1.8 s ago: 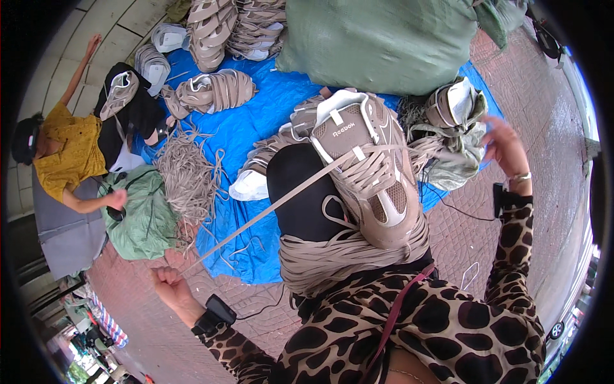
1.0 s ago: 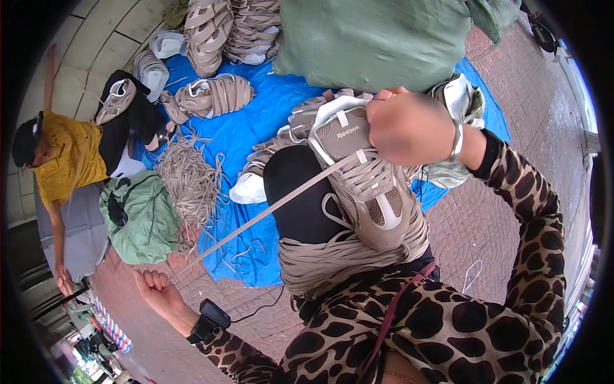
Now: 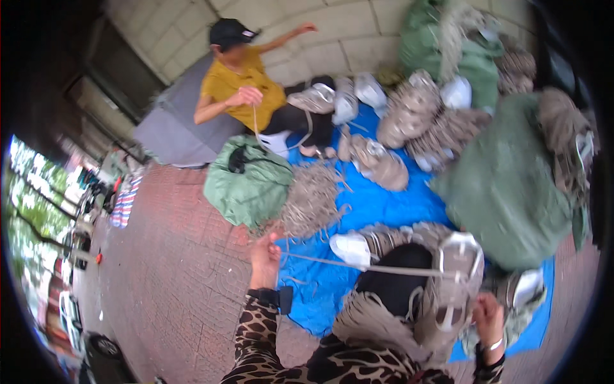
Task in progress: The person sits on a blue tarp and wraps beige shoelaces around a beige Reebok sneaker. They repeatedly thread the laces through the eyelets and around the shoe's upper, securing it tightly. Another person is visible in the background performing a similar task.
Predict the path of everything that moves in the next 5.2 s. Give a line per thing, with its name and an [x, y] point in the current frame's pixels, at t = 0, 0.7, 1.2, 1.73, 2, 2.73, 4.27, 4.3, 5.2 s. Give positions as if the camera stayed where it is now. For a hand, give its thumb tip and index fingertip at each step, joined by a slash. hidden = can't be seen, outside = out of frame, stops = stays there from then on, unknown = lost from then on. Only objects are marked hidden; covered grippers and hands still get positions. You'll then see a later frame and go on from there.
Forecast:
left hand: [266, 232]/[266, 231] [285, 229]/[290, 227] [423, 266]/[425, 259] [422, 266]/[423, 263] [423, 282]/[422, 281] [429, 275]/[427, 275] [476, 192]/[481, 198] [473, 186]/[478, 192] [433, 288]/[429, 278]

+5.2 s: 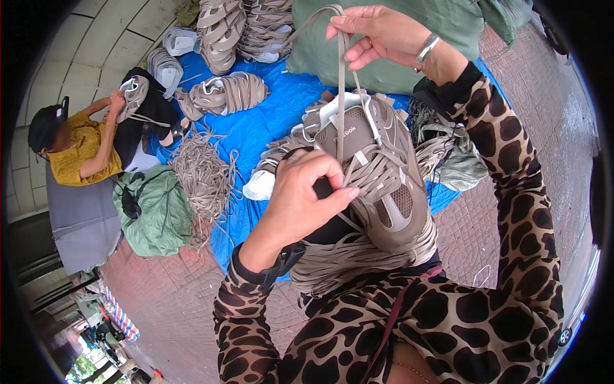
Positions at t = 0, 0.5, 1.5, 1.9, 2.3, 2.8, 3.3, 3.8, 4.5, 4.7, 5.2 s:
beige shoelace: [370, 171] [369, 171] [374, 180] [367, 184] [369, 181] [369, 174] stops
left hand: [348, 192]/[331, 187] [321, 152]/[310, 137] [315, 85]/[333, 83] [283, 39]/[310, 19] [265, 64]/[263, 45] [155, 215]/[152, 200] [220, 209]/[221, 197] [301, 172]/[302, 166] [326, 177]/[326, 173] [328, 174]/[326, 170] [329, 172]/[326, 159]
right hand: [337, 19]/[334, 37] [327, 2]/[331, 16] [375, 113]/[378, 114] [413, 58]/[388, 88] [422, 54]/[394, 71] [523, 80]/[510, 66] [447, 108]/[431, 118] [400, 138]/[410, 161] [391, 139]/[406, 143] [393, 138]/[408, 141] [395, 142]/[390, 117]

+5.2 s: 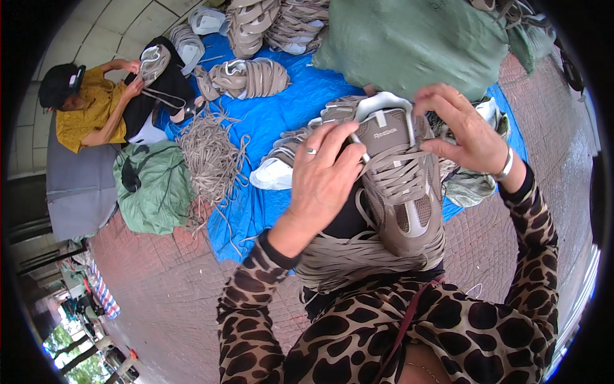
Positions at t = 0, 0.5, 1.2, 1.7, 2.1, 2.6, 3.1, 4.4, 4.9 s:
left hand: [359, 165]/[360, 151] [358, 165]/[357, 162] [340, 25]/[342, 24] [318, 9]/[352, 17] [283, 74]/[298, 65] [260, 168]/[269, 164] [234, 151]/[243, 143] [361, 157]/[359, 160] [357, 164]/[354, 159]
right hand: [428, 144]/[427, 120] [417, 152]/[420, 144] [347, 38]/[345, 47] [333, 3]/[326, 10] [482, 33]/[463, 21] [426, 131]/[402, 106] [414, 129]/[399, 113] [406, 175]/[407, 169] [396, 179]/[395, 171]

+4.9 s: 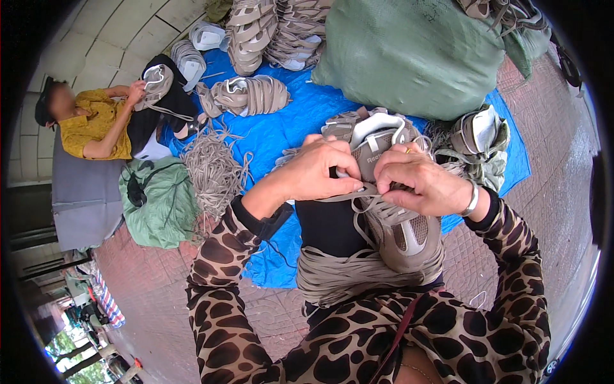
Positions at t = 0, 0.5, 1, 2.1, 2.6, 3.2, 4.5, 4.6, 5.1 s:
beige Reebok sneaker upper: [396, 192] [393, 183] [397, 189] [399, 192] [398, 197] [387, 191] [388, 184] [388, 175] [524, 118]
beige shoelace: [386, 203] [389, 193] [393, 192] [395, 192] [395, 200] [377, 188] [382, 192] [371, 174] [512, 103]
left hand: [353, 186]/[350, 180] [314, 111]/[313, 106] [395, 156]/[397, 147] [368, 181]/[358, 166] [369, 192]/[366, 178] [403, 275]/[422, 230] [363, 261]/[392, 236] [343, 258]/[380, 233] [278, 181]/[267, 140]
right hand: [390, 200]/[389, 193] [403, 197]/[399, 192] [418, 152]/[426, 154] [407, 159]/[400, 148] [416, 186]/[417, 182] [422, 189]/[421, 163] [446, 149]/[418, 150] [444, 137]/[411, 137] [520, 152]/[519, 136]

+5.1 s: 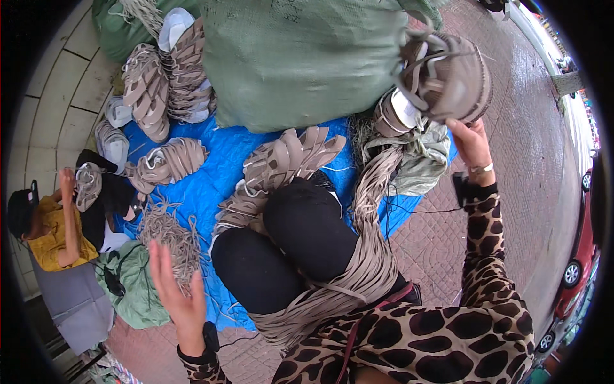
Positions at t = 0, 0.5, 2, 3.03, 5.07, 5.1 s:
beige Reebok sneaker upper: [445, 79] [406, 113] stops
beige Reebok sneaker upper: hidden hidden [327, 169] [312, 239] [293, 260] [293, 260]
left hand: [196, 271]/[167, 246] [186, 260]/[173, 239] [185, 268]/[174, 250] [274, 238]/[252, 199] [312, 318]/[314, 323] [300, 323]/[303, 327]
right hand: [451, 123]/[444, 104] [408, 139]/[404, 129] [335, 164]/[339, 154] [393, 292]/[379, 284] [392, 242]/[378, 237] [410, 217]/[399, 214]

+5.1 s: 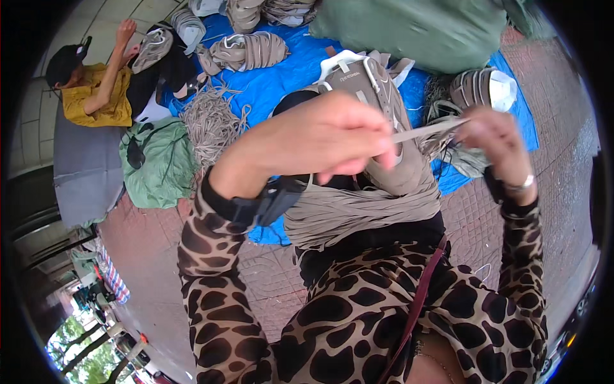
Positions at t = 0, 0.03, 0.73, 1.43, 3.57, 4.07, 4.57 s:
beige Reebok sneaker upper: [372, 117] [372, 117] [372, 117] [367, 111] [358, 124] [371, 117] [368, 118]
beige shoelace: [422, 132] [422, 125] [402, 168] [384, 129] [372, 131] [381, 128] [379, 131]
left hand: [399, 142]/[386, 168] [383, 142]/[370, 169] [396, 176]/[394, 187] [376, 144]/[370, 136] [143, 278]/[143, 281] [147, 235]/[147, 229] [337, 134]/[334, 134]
right hand: [478, 124]/[464, 120] [494, 113]/[482, 113] [445, 134]/[430, 114] [398, 134]/[397, 128] [574, 155]/[574, 155] [579, 167]/[582, 155] [415, 112]/[412, 115]

